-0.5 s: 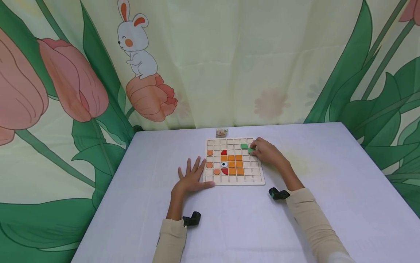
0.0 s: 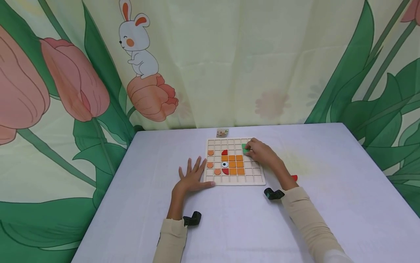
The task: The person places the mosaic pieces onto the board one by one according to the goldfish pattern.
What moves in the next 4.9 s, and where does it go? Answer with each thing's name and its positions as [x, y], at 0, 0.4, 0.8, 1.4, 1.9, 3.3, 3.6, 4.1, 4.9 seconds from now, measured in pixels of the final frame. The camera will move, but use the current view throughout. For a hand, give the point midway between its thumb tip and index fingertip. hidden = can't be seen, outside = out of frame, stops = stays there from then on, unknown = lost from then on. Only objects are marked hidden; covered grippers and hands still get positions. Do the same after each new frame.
green square mosaic tile: hidden hidden hidden hidden hidden [262, 153] [256, 152] [253, 152] [252, 151]
right hand: [248, 152] [248, 152] [248, 152] [258, 154] [271, 160] [265, 154] [258, 153] stops

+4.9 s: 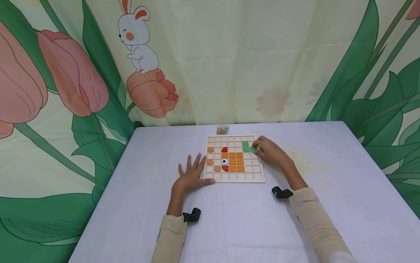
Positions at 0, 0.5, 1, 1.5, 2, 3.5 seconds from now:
right hand: [256, 150] [263, 151] [276, 157] [291, 170] [293, 176] unknown

